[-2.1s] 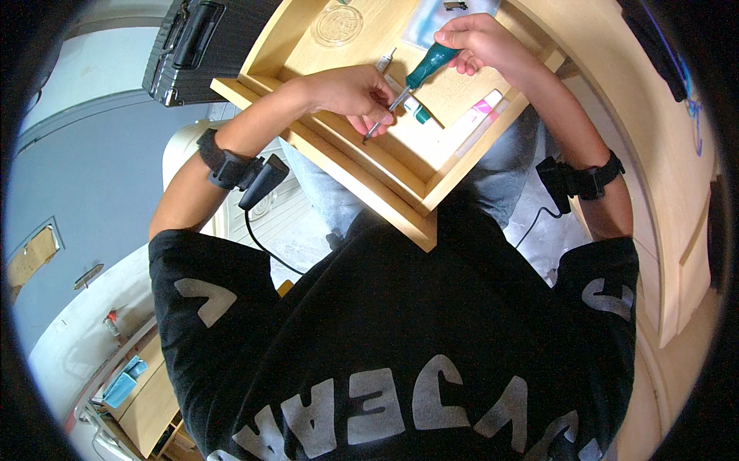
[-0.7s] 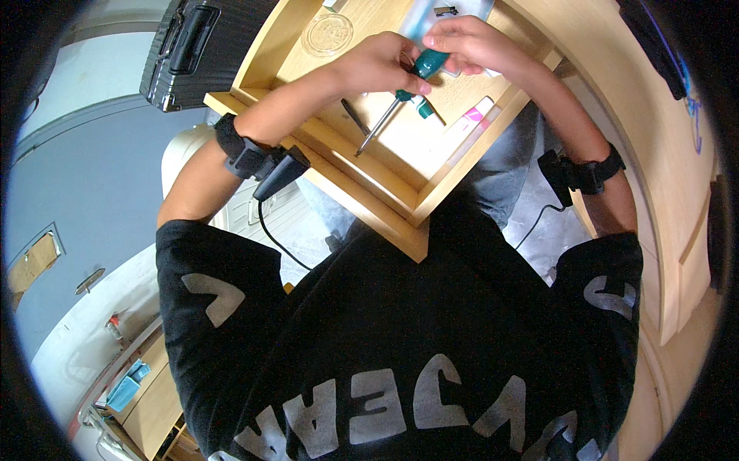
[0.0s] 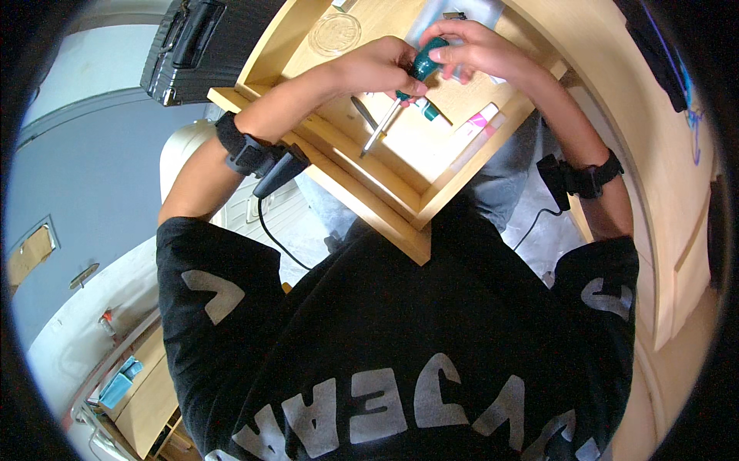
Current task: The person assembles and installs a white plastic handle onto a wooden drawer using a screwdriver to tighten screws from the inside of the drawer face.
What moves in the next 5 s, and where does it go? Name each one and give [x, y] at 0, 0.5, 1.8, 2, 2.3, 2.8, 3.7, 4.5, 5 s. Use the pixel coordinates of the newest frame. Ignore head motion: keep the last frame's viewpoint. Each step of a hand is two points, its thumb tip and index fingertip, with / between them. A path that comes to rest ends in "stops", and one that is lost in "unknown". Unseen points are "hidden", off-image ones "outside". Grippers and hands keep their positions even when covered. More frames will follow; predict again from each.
green-handled screwdriver: [406, 90] [411, 91] [418, 99] [417, 102] [414, 100] [414, 93] [688, 222] [685, 205] [685, 205]
wooden drawer with white handle: [385, 120] [385, 120] [385, 120] [385, 120] [385, 120] [378, 94] [443, 15] [458, 7] [458, 2]
left hand: [427, 93]/[423, 91] [432, 106]/[430, 93] [434, 103]/[440, 95] [433, 107]/[440, 93] [325, 174]/[356, 113] [314, 154]/[355, 141] [424, 31]/outside [455, 9]/outside unknown
right hand: [424, 45]/[423, 47] [428, 49]/[427, 46] [445, 61]/[437, 56] [430, 54]/[432, 64] [429, 65]/[440, 75] [426, 73]/[431, 64] [682, 237]/[679, 250] [618, 227]/[631, 218] [605, 192]/[600, 181]

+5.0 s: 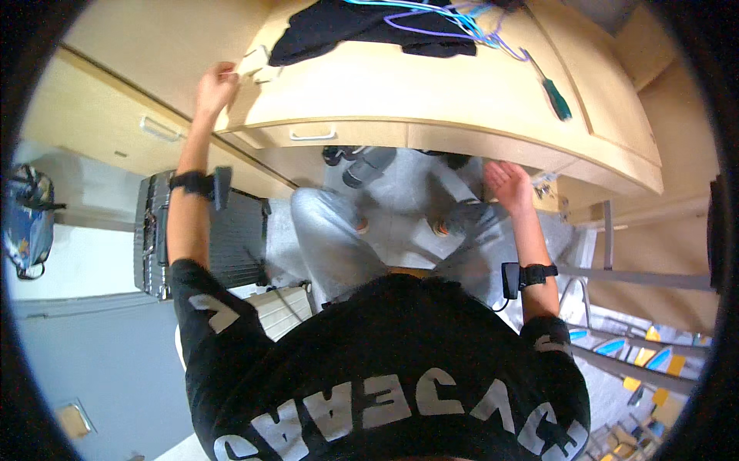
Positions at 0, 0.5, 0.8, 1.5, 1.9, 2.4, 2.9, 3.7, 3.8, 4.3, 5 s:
green-handled screwdriver: [551, 90] [551, 90] [551, 90] [551, 90] [551, 90] hidden hidden [596, 212] [595, 211] [585, 216] [519, 258]
wooden drawer without handle: [485, 143] [493, 145] [488, 152] [494, 176] [488, 190] [497, 192] stops
small dark screw: hidden hidden hidden hidden [530, 200] hidden hidden [547, 151] [546, 151] [536, 154] [504, 227]
left hand: [240, 74]/[237, 64] [387, 183]/[391, 180] [401, 172]/[405, 166] [397, 189]/[411, 185] [395, 205]/[408, 195] [475, 182]/[480, 176] [518, 207]/[527, 211] [544, 149]/[546, 147] [544, 149]/[546, 148] [536, 154]/[538, 152] [513, 227]/[531, 214]
right hand: [512, 162]/[506, 160] [531, 157]/[517, 153] [529, 163]/[511, 158] [522, 228]/[505, 235] [570, 104]/[573, 101] [552, 92]/[557, 82] [578, 112]/[578, 93] [605, 227]/[604, 210] [604, 227]/[602, 210] [589, 236]/[591, 202] [513, 271]/[517, 226]

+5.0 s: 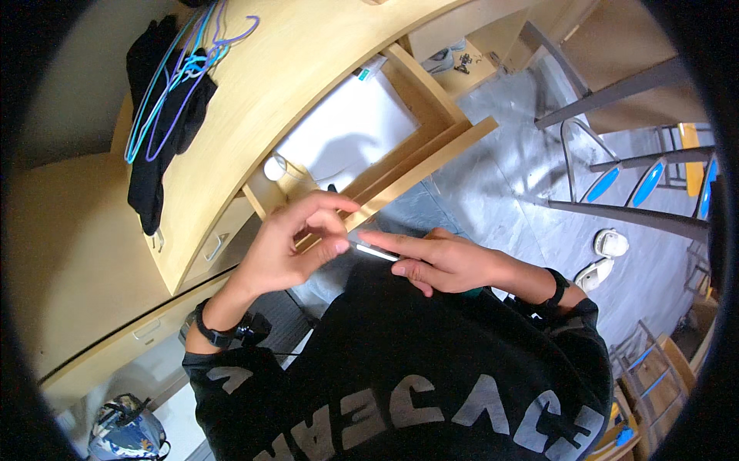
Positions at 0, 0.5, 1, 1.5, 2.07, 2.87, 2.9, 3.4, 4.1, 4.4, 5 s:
green-handled screwdriver: [393, 258] [455, 212] [510, 150] [537, 116] [533, 111] [526, 83] [522, 80] [508, 78] [510, 70] [519, 76] [509, 81]
wooden drawer without handle: [364, 150] [364, 150] [362, 149] [349, 148] [349, 147] [364, 138] [364, 137] [447, 113] stops
small dark screw: [350, 243] [394, 191] [429, 150] [455, 120] [455, 119] [445, 117] [446, 115] [453, 111] [464, 105] stops
left hand: [350, 245]/[361, 208] [406, 220]/[405, 159] [368, 220]/[373, 173] [353, 231]/[355, 188] [352, 231]/[346, 190] [359, 213]/[359, 170] [360, 213]/[358, 171] [450, 71]/[432, 64] [511, 58]/[505, 63] [527, 66]/[523, 72] [512, 82]/[512, 74]
right hand: [404, 267]/[362, 229] [500, 225]/[473, 194] [486, 122]/[466, 114] [482, 124]/[462, 117] [483, 122]/[457, 117] [476, 114]/[469, 112] [473, 112]/[467, 110] [473, 107]/[473, 105] [531, 78]/[527, 63] [544, 66]/[537, 52] [537, 68]/[531, 57]

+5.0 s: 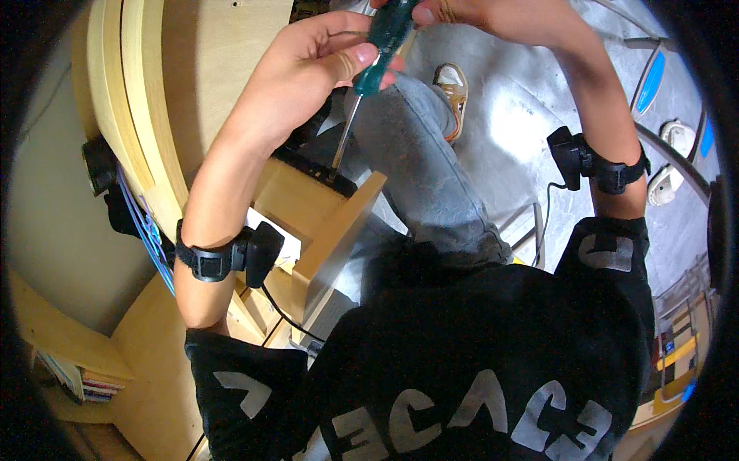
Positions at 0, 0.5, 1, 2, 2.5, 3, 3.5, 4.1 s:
green-handled screwdriver: [371, 76] [391, 54] [374, 81] [376, 56] [365, 78] [369, 77] [377, 64] [368, 64]
left hand: [390, 58]/[391, 31] [401, 76]/[402, 38] [406, 75]/[398, 35] [393, 82]/[392, 51] [373, 63]/[371, 39] [392, 77]/[385, 49] [394, 74]/[383, 54] [393, 85]/[379, 59]
right hand: [405, 3]/outside [410, 7]/outside [407, 18]/[390, 6] [395, 7]/outside [377, 4]/[373, 2] [387, 1]/outside [380, 12]/[356, 12] [402, 27]/[377, 21]

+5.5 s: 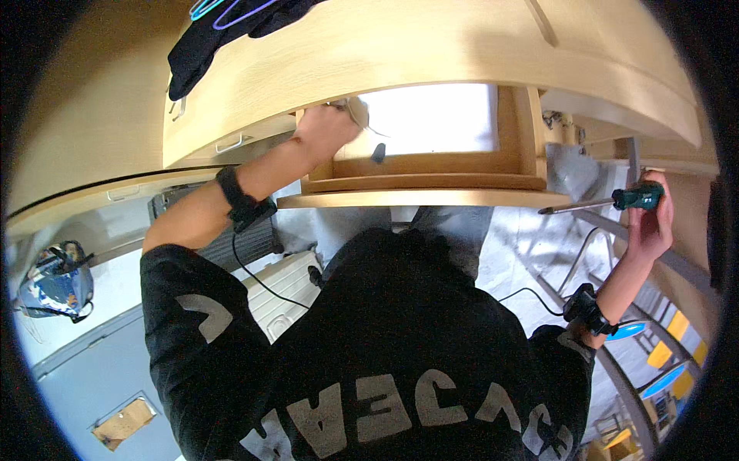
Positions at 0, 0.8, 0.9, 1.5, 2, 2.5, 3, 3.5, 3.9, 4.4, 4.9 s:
green-handled screwdriver: [624, 199] [333, 121] [283, 137] [254, 149] [261, 151] [208, 152] [200, 170] [225, 142] [227, 164] [227, 157] [219, 186]
small dark screw: hidden hidden hidden [176, 211] [186, 202] [203, 201] [220, 194] [219, 193] [224, 192] [225, 194] [279, 179]
left hand: [330, 131]/[334, 127] [213, 188]/[216, 181] [209, 188]/[212, 180] [203, 191]/[198, 187] [211, 184]/[210, 175] [227, 182]/[228, 173] [243, 183]/[241, 179] [238, 182]/[237, 177] [242, 183]/[242, 176] [245, 184]/[245, 176] [302, 170]/[300, 166]
right hand: [668, 198]/[649, 171] [371, 90]/[364, 82] [292, 115]/[301, 103] [243, 137]/[261, 127] [258, 150]/[270, 138] [169, 161]/[175, 132] [168, 169]/[169, 153] [198, 138]/[205, 121] [212, 162]/[208, 145] [203, 154]/[202, 137] [205, 175]/[203, 172]

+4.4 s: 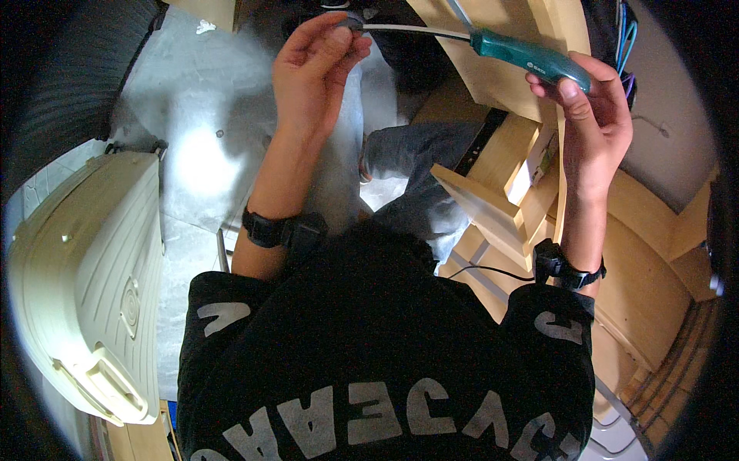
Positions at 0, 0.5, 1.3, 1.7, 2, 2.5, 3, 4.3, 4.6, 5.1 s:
green-handled screwdriver: [485, 43] [474, 68] [454, 95] [451, 97] [443, 98] [433, 97] [431, 91] [434, 93] [435, 98] [440, 111]
small dark screw: [357, 27] [458, 135] [470, 156] [468, 156] [475, 175] stops
left hand: [336, 32]/[345, 20] [455, 137]/[453, 128] [462, 156]/[463, 149] [462, 157]/[461, 150] [445, 107]/[438, 80] [429, 81]/[431, 52] [427, 73]/[419, 54] [439, 79]/[431, 61] [438, 81]/[440, 66] [448, 82]/[440, 68]
right hand: [568, 78]/[569, 51] [494, 28]/outside [438, 52]/[411, 20] [439, 57]/[416, 30] [417, 64]/[421, 34] [397, 44]/[388, 41] [399, 63]/[406, 39] [413, 57]/[413, 40] [418, 62]/[406, 59] [423, 62]/[442, 54]

